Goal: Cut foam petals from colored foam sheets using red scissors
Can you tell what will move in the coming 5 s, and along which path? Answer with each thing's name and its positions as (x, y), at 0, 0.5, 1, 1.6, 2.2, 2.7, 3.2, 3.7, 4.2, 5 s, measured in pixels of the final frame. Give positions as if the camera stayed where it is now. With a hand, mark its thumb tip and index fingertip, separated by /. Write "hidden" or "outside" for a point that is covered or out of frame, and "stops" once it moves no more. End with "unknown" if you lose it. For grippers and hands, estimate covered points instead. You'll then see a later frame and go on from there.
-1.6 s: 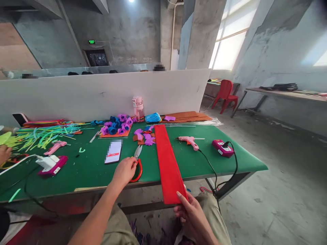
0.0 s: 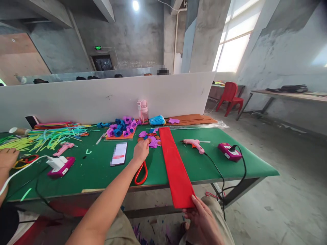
left hand: (151, 145)/(149, 142) (146, 138)/(144, 135) (143, 137)/(141, 135) (152, 139)/(150, 137) (152, 138)/(150, 136) (150, 144)/(150, 145) (151, 157)/(151, 158) unknown

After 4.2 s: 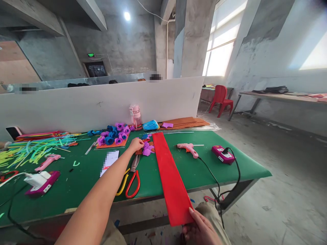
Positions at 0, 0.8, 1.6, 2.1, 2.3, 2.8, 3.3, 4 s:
purple foam petal: hidden (147, 139) (177, 209) (176, 207) (171, 198) (173, 215) stops
left hand: (145, 145)/(144, 143) (150, 143)/(149, 141) (167, 209)/(169, 212) (170, 211)/(169, 217) (166, 205)/(165, 208) (165, 209)/(166, 212) stops
right hand: (189, 207)/(186, 213) (191, 205)/(186, 211) (183, 210)/(180, 215) (183, 211)/(179, 215) (191, 208)/(180, 208) (190, 206)/(176, 205) (189, 207)/(178, 206) (176, 214)/(174, 216)

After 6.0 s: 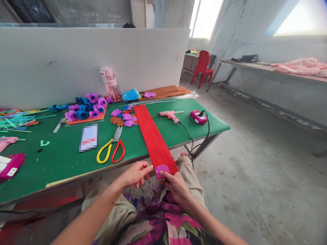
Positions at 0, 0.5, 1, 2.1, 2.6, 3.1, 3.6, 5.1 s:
scissors with red and yellow handles: (114, 144) (114, 144) (114, 144) (114, 144) (115, 145) (127, 163) (142, 184) (148, 181)
purple foam petal: (162, 171) (164, 173) (164, 173) (168, 172) (170, 172) (170, 173) (170, 174) (170, 176)
left hand: (154, 167)/(150, 174) (163, 166)/(160, 169) (164, 168)/(161, 169) (121, 152)/(119, 152) (108, 158)/(109, 147) unknown
right hand: (160, 171)/(162, 172) (173, 165)/(165, 166) (166, 167)/(164, 167) (168, 168)/(168, 168) (169, 168)/(169, 166) (170, 168)/(170, 167) stops

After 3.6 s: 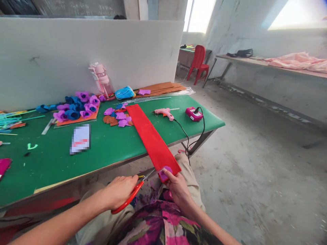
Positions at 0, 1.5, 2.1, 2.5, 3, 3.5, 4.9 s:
scissors with red and yellow handles: (136, 185) (143, 181) (142, 181) (143, 178) (145, 175) (145, 175) hidden
left hand: (132, 187)/(135, 190) (136, 183)/(138, 187) (138, 183)/(137, 187) (140, 180)/(138, 181) (141, 175)/(141, 177) (138, 175)/(140, 180) unknown

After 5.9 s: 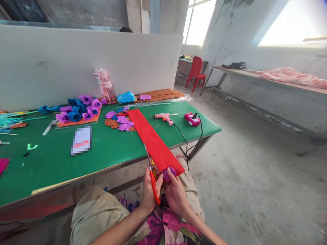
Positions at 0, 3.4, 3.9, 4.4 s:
long red foam sheet: (153, 142) (168, 154) stops
scissors with red and yellow handles: (152, 174) hidden (43, 170) (45, 169)
purple foam petal: (169, 174) (201, 180) stops
right hand: (169, 170)/(168, 166) (195, 177)/(197, 174) stops

